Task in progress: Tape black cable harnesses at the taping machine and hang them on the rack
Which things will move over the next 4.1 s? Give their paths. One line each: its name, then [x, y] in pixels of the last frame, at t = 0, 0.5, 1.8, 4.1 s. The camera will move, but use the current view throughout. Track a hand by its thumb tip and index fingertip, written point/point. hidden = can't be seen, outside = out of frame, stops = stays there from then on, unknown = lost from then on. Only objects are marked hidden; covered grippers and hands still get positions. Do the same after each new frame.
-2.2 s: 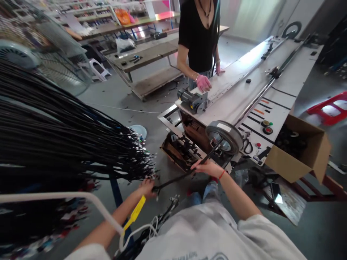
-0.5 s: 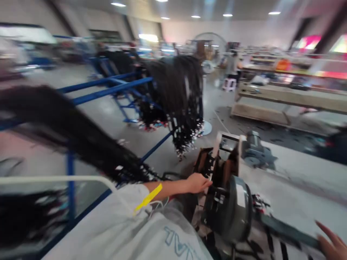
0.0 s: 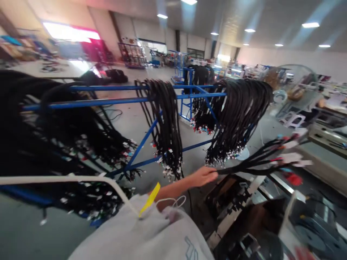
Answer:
black cable harness: [48, 97] [48, 97] [47, 89] [249, 234]
bunch of black cable harnesses: [167, 123] [150, 109] hidden hidden
left hand: [219, 173]/[210, 180] [152, 94]/[156, 91] [61, 97]/[66, 102] [250, 253]/[237, 247]

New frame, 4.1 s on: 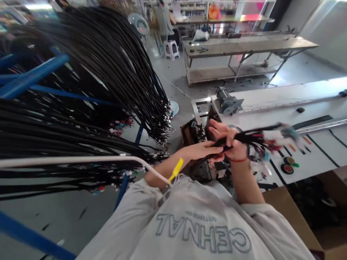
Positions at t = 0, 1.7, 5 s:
black cable harness: [220, 144] [213, 143] [226, 144]
left hand: [227, 151]/[221, 156] [213, 141]/[212, 145] [225, 151]/[224, 143]

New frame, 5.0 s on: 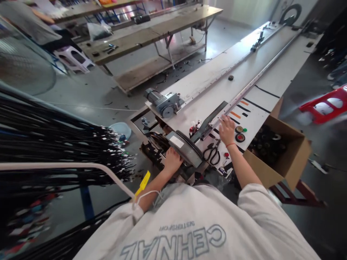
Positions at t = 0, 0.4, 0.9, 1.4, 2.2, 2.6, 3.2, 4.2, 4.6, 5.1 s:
black cable harness: [176, 153] [169, 165] [154, 175] [171, 161] [170, 161] [169, 162] [164, 166] [166, 169] [165, 171] [170, 165]
left hand: [183, 156]/[179, 147] [169, 169]/[169, 172] [154, 178]/[154, 181] [172, 164]/[171, 166] [171, 164]/[170, 167] [170, 164]/[170, 167] [165, 167]/[166, 169] [162, 172]/[165, 177] [161, 175]/[160, 182] [168, 167]/[167, 175]
right hand: [222, 125]/[220, 120] [242, 134]/[244, 131] [239, 137]/[245, 134] [227, 151]/[240, 153] [229, 151]/[241, 154] stops

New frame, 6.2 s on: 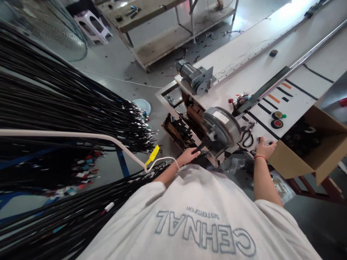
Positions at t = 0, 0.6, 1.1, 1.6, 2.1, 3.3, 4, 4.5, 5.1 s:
black cable harness: [200, 148] [204, 142] [202, 145] [199, 148] [196, 149] [191, 147] [203, 142] [202, 140] [205, 127]
left hand: [201, 153]/[197, 157] [206, 146]/[204, 147] [204, 149]/[204, 150] [200, 155]/[196, 156] [200, 153]/[196, 155] [188, 151]/[187, 154] [206, 143]/[205, 142] [203, 138]/[205, 140] [211, 130]/[205, 126]
right hand: [262, 138]/[271, 141] [262, 137]/[271, 141] [262, 137]/[271, 141] [261, 138]/[271, 142] [262, 138]/[271, 142] [262, 138]/[270, 142] [262, 139]/[270, 142] [237, 107]/[232, 111] [242, 141]/[248, 137]

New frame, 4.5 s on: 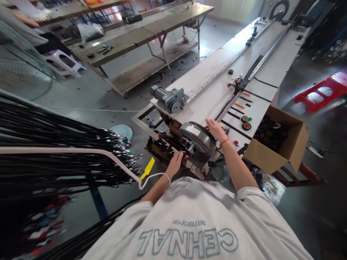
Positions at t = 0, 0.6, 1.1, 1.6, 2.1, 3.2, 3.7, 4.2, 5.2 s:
black cable harness: [183, 155] [183, 141] [179, 140] [180, 144] [190, 149] [181, 160] [182, 160] [188, 153] [184, 148]
black scissors: [224, 140] [224, 140] [191, 162] [226, 152] hidden [224, 146] stops
left hand: [183, 152]/[187, 153] [189, 143]/[183, 140] [184, 141]/[177, 135] [184, 145]/[181, 153] [190, 142]/[191, 146] [186, 168]/[178, 174] [185, 163]/[185, 167] [189, 155]/[189, 160] [181, 155]/[182, 153]
right hand: [206, 118]/[205, 122] [221, 147]/[226, 142] [193, 154]/[187, 173] [222, 151]/[223, 159] [208, 137]/[209, 145] [246, 126]/[248, 121] [246, 127]/[249, 120] [227, 136]/[226, 130] [190, 150]/[191, 146]

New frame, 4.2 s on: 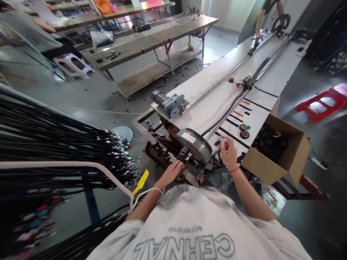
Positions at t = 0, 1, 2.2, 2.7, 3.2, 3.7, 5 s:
black cable harness: [183, 160] [179, 154] [174, 162] [173, 157] [176, 160] [176, 165] [179, 167]
left hand: [183, 162]/[184, 168] [175, 161]/[178, 160] [171, 169]/[172, 163] [170, 164]/[174, 158] [174, 167]/[179, 161] [175, 168]/[179, 167] [183, 169]/[182, 170]
right hand: [222, 145]/[222, 138] [186, 157]/[186, 153] [185, 155]/[185, 156] [186, 157]/[185, 156] [177, 155]/[176, 149] [230, 144]/[236, 145] [236, 148]/[242, 155]

